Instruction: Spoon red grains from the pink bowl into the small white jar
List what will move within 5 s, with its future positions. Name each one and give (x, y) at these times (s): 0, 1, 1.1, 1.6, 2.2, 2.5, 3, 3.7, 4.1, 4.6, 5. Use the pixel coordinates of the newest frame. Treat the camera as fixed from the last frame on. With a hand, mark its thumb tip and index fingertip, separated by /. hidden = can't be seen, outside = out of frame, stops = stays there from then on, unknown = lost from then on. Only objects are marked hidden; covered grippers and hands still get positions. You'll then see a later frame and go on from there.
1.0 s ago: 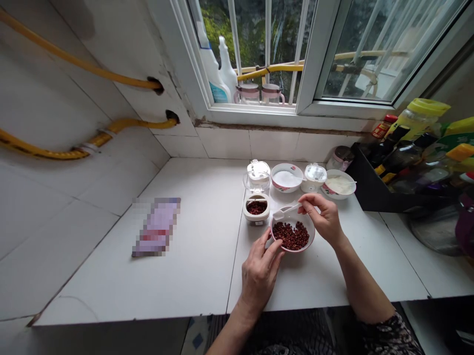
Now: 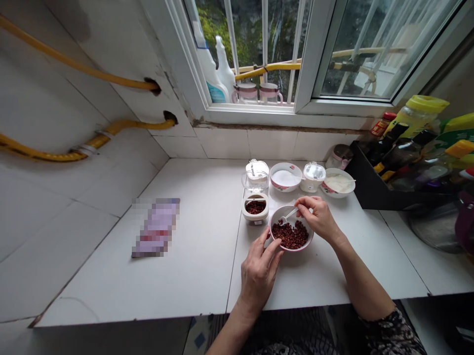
small white plastic spoon: (289, 215) (271, 201) (269, 205) (290, 215) (289, 216) (287, 208) (271, 202) (287, 217) (290, 215) (289, 216) (284, 203)
right hand: (298, 204)/(295, 209) (287, 200)/(282, 200) (284, 207)/(276, 209) (298, 206)/(293, 209) (299, 203)/(297, 206) (298, 196)/(297, 198) (289, 204)/(280, 205) (297, 206)/(293, 212) (301, 205)/(296, 209) (299, 206)/(295, 210) (298, 196)/(296, 198)

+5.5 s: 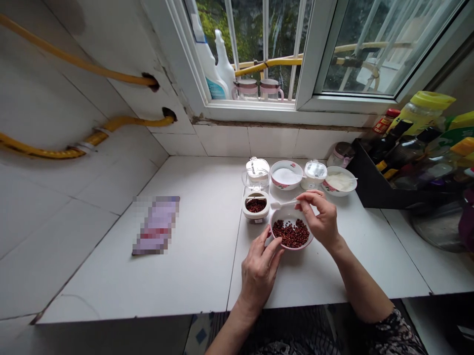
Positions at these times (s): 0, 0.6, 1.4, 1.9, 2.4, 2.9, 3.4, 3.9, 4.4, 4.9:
small white plastic spoon: (285, 204) (289, 215) (275, 197) (293, 209) (291, 214) (292, 214) (291, 213) (269, 202) (294, 211) (291, 214)
right hand: (301, 200)/(294, 202) (299, 204)/(294, 210) (291, 194)/(287, 194) (305, 200)/(300, 203) (299, 204)/(294, 210) (300, 204)/(294, 209) (300, 201)/(299, 204) (283, 202)/(277, 202) (305, 201)/(301, 205) (301, 203)/(297, 208)

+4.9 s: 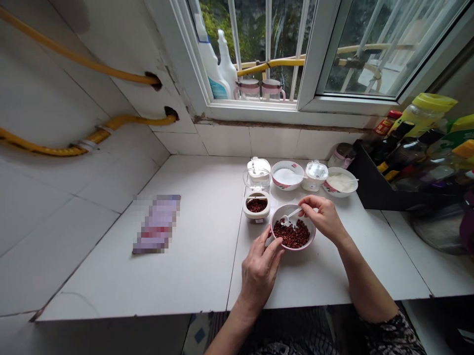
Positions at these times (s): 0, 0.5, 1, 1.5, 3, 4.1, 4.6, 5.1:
small white plastic spoon: (292, 214) (292, 213) (291, 214) (288, 204) (290, 215) (283, 201) (289, 217) (293, 214)
right hand: (303, 204)/(298, 209) (300, 205)/(296, 210) (300, 204)/(297, 208) (300, 194)/(299, 197) (301, 204)/(298, 209) (299, 200)/(291, 201) (297, 207)/(291, 211) (300, 205)/(296, 209)

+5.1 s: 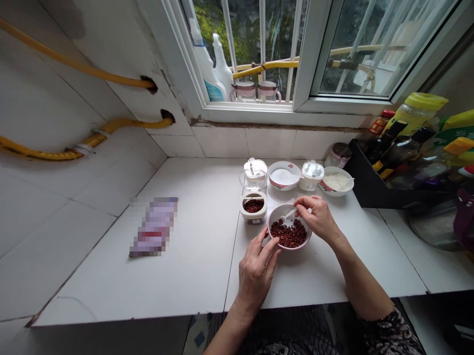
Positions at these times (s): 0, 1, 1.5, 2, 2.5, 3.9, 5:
small white plastic spoon: (290, 214) (286, 214) (266, 203) (293, 212) (289, 214) (279, 199) (289, 214)
right hand: (297, 205)/(293, 209) (296, 202)/(295, 205) (280, 202)/(273, 203) (302, 203)/(297, 207) (299, 203)/(295, 207) (294, 194)/(291, 195) (301, 204)/(295, 209)

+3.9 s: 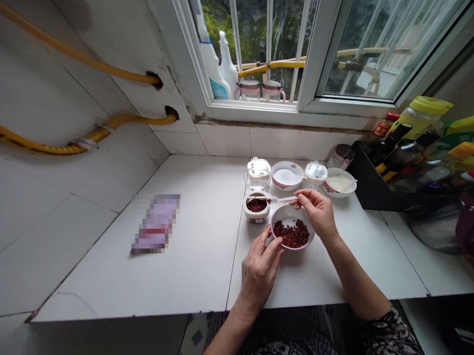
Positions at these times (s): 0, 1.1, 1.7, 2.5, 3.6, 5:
small white plastic spoon: (282, 199) (292, 215) (291, 215) (286, 202) (291, 215) (290, 204)
right hand: (297, 194)/(294, 195) (304, 204)/(298, 209) (301, 206)/(296, 211) (298, 193)/(297, 196) (302, 205)/(298, 210) (303, 198)/(297, 200)

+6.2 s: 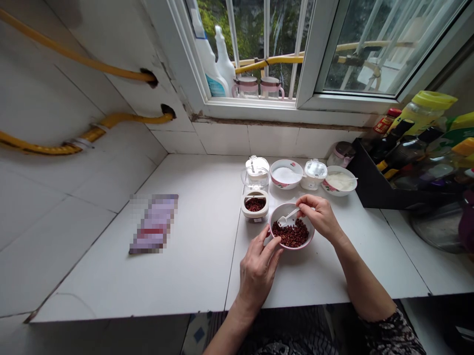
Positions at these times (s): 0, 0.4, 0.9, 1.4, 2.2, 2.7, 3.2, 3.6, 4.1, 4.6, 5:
small white plastic spoon: (290, 215) (289, 210) (269, 205) (286, 216) (291, 211) (269, 203) (293, 214) (289, 215) (289, 211) (274, 197) (285, 202)
right hand: (300, 205)/(296, 209) (299, 199)/(298, 202) (285, 207)/(276, 210) (295, 208)/(290, 213) (301, 201)/(299, 204) (283, 205)/(276, 205) (302, 204)/(297, 209) (299, 206)/(294, 211) (299, 201)/(298, 204) (289, 197)/(284, 196) (299, 200)/(293, 201)

